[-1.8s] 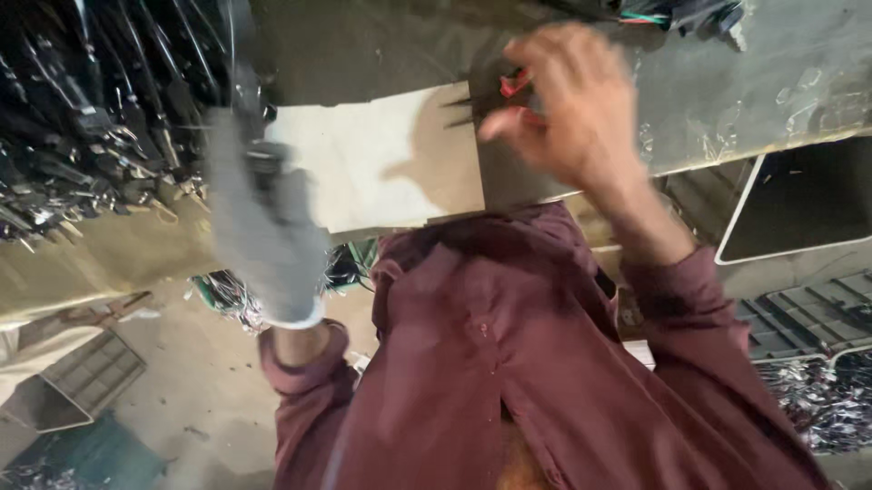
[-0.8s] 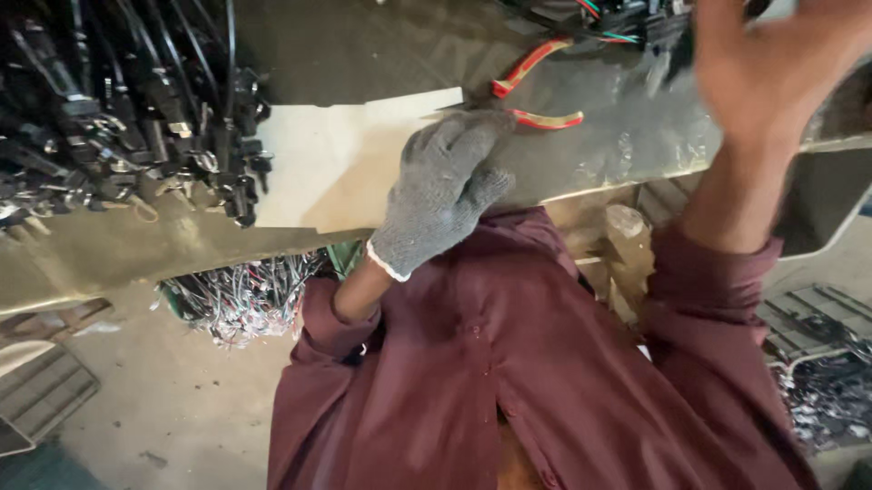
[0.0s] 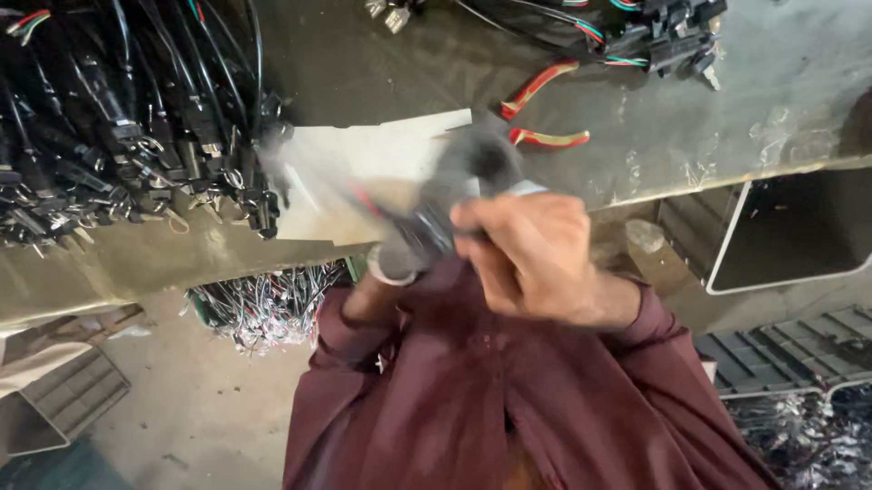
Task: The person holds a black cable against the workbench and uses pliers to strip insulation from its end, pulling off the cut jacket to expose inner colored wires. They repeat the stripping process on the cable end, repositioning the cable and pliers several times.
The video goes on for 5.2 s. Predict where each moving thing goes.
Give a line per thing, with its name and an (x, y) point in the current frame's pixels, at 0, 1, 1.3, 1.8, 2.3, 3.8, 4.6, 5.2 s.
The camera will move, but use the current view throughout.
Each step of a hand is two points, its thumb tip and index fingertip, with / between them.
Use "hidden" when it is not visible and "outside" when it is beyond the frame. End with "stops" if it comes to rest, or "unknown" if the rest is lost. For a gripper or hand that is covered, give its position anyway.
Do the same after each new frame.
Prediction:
black cable with key switch: (429, 231) (599, 213) (432, 113) (393, 204) (386, 164) (423, 148) (473, 125) (471, 113)
left hand: (427, 176)/(462, 152) (548, 236)/(557, 218) (444, 154)/(458, 122) (457, 216)/(428, 143) (495, 203)/(475, 177) (492, 209)/(481, 162) (494, 194)/(495, 165) (450, 173)/(467, 146)
right hand: (470, 245)/(476, 228) (848, 139)/(812, 78) (489, 164)/(475, 131) (492, 192)/(486, 154) (499, 199)/(496, 159) (494, 205)/(477, 203) (506, 189)/(492, 161) (520, 136)/(544, 100)

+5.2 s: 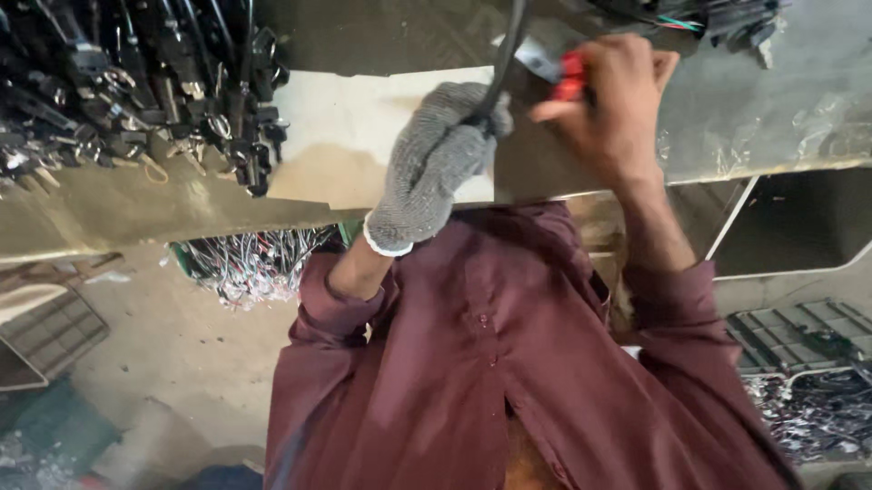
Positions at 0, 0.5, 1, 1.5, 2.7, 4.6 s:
red and yellow handled pliers: (567, 76) (538, 149) (531, 156) (542, 167) (536, 156) (555, 85)
black cable with key switch: (501, 68) (555, 117) (527, 112) (535, 109) (573, 123) hidden
left hand: (472, 138)/(490, 107) (490, 180)/(503, 166) (510, 201)/(484, 124) (494, 181)/(479, 119) (521, 202)/(525, 111) (532, 138)/(558, 122)
right hand: (548, 101)/(579, 59) (511, 139)/(537, 120) (519, 167)/(534, 129) (518, 170)/(552, 160) (498, 156)/(520, 135) (511, 171)/(509, 169)

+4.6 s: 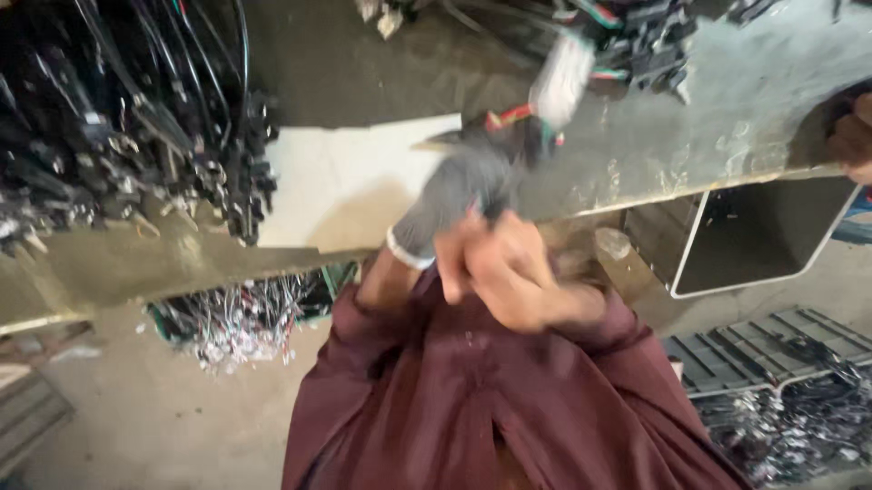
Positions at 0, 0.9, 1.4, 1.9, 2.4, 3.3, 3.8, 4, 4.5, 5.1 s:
red and yellow handled pliers: (501, 129) (501, 129) (501, 129) (501, 129) (501, 129) (501, 129) (501, 129) (501, 129) (542, 132) (516, 182)
black cable with key switch: (501, 197) (551, 265) (561, 246) (376, 170) (383, 206) (459, 127) (488, 127) (484, 116) (489, 136) (520, 156)
left hand: (496, 176)/(517, 161) (585, 292)/(600, 265) (531, 266)/(535, 255) (470, 178)/(458, 147) (482, 203)/(460, 176) (493, 203)/(496, 160) (490, 186)/(495, 168) (479, 167)/(482, 131) (459, 192)/(473, 162) (470, 206)/(467, 148)
right hand: (480, 205)/(479, 204) (737, 233)/(638, 245) (825, 158)/(760, 205) (483, 205)/(481, 159) (501, 193)/(494, 156) (488, 193)/(466, 177) (490, 190)/(467, 168) (495, 169)/(500, 136) (514, 162)/(530, 133) (474, 183)/(511, 164)

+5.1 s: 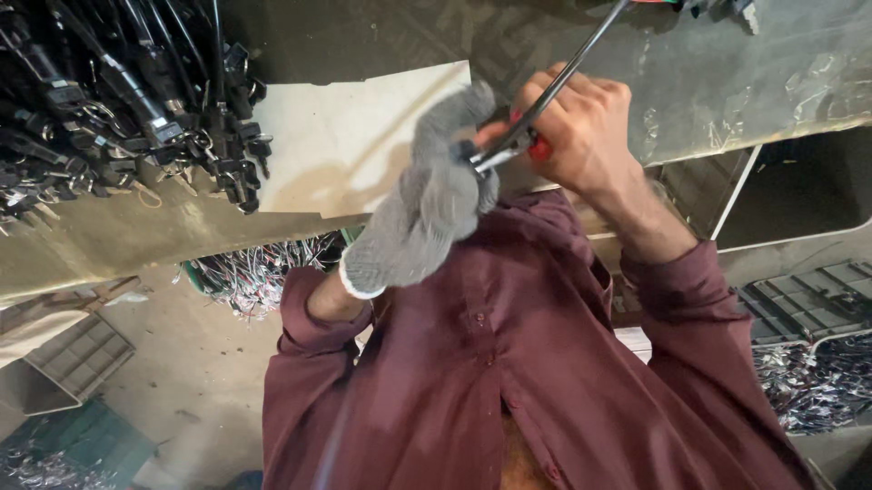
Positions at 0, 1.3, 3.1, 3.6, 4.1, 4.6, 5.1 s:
red and yellow handled pliers: (529, 140) (525, 160) (534, 63) stops
black cable with key switch: hidden hidden (672, 47) (470, 159) (644, 272) (456, 53) (402, 174)
left hand: (476, 169)/(475, 96) (500, 190)/(474, 110) (518, 143)/(532, 102) (416, 144)/(446, 111) (597, 287)/(604, 281) (485, 126)/(498, 78) (496, 172)/(478, 137)
right hand: (486, 136)/(529, 113) (498, 172)/(522, 145) (650, 59)/(625, 81) (469, 171)/(492, 170) outside/(802, 283) (496, 144)/(487, 105) (524, 159)/(516, 113)

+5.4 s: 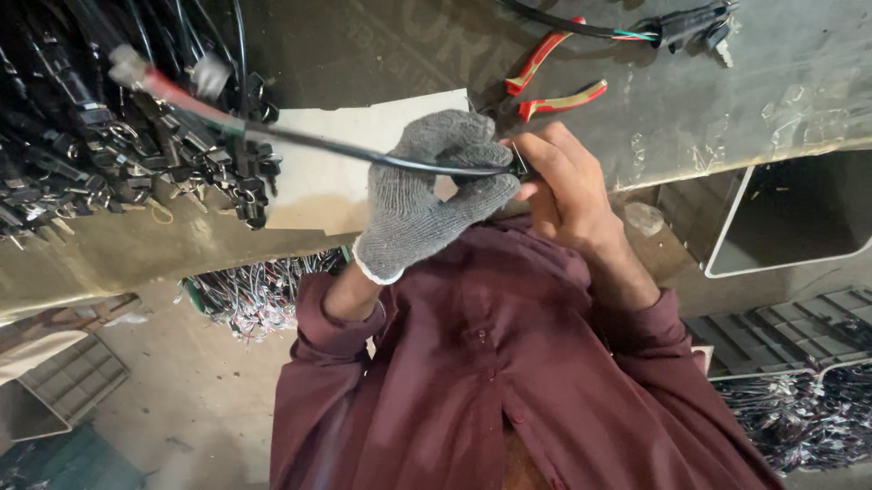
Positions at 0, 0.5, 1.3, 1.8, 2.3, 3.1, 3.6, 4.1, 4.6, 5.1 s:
red and yellow handled pliers: (526, 98) (526, 98) (526, 98) (527, 94) (546, 148) (517, 169) (532, 186) (521, 176) (512, 163) (541, 101)
black cable with key switch: (402, 163) (419, 115) (481, 80) (473, 71) (527, 94) (518, 114) (534, 118) (546, 99) (523, 103) (267, 47)
left hand: (511, 190)/(489, 152) (513, 179)/(498, 142) (508, 176)/(516, 159) (463, 146)/(473, 121) (473, 178)/(486, 137) (505, 202)/(475, 131) (482, 181)/(474, 143) (501, 215)/(499, 138) (490, 183)/(468, 115) (359, 143)/(274, 75)
right hand: (516, 177)/(515, 143) (523, 174)/(504, 164) (514, 172)/(475, 153) (512, 138)/(532, 64) (515, 152)/(519, 127) (504, 183)/(517, 145) (517, 187)/(547, 177) (500, 159)/(510, 144) (489, 166)/(502, 128) unknown

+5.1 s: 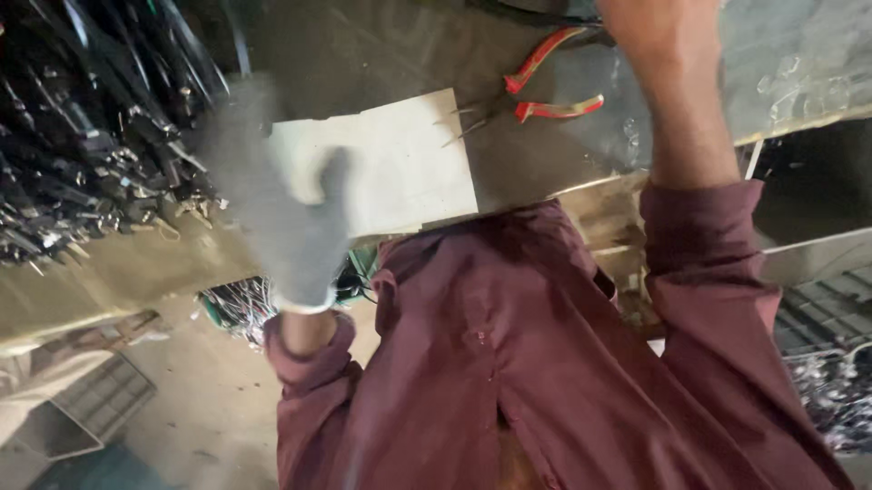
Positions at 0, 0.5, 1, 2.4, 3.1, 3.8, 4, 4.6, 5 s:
black cable with key switch: (243, 65) (271, 114) stops
black cable with key switch: hidden hidden (520, 125) (424, 79) (363, 169) (409, 112) (416, 119) (441, 89) (427, 80)
left hand: (347, 151)/(257, 92) (531, 130)/(494, 44) (516, 188)/(525, 141) (436, 137)/(446, 115) (489, 183)/(460, 152) (493, 196)/(493, 138) (484, 201)/(486, 160) (462, 152)/(476, 121) (424, 144)/(445, 106)

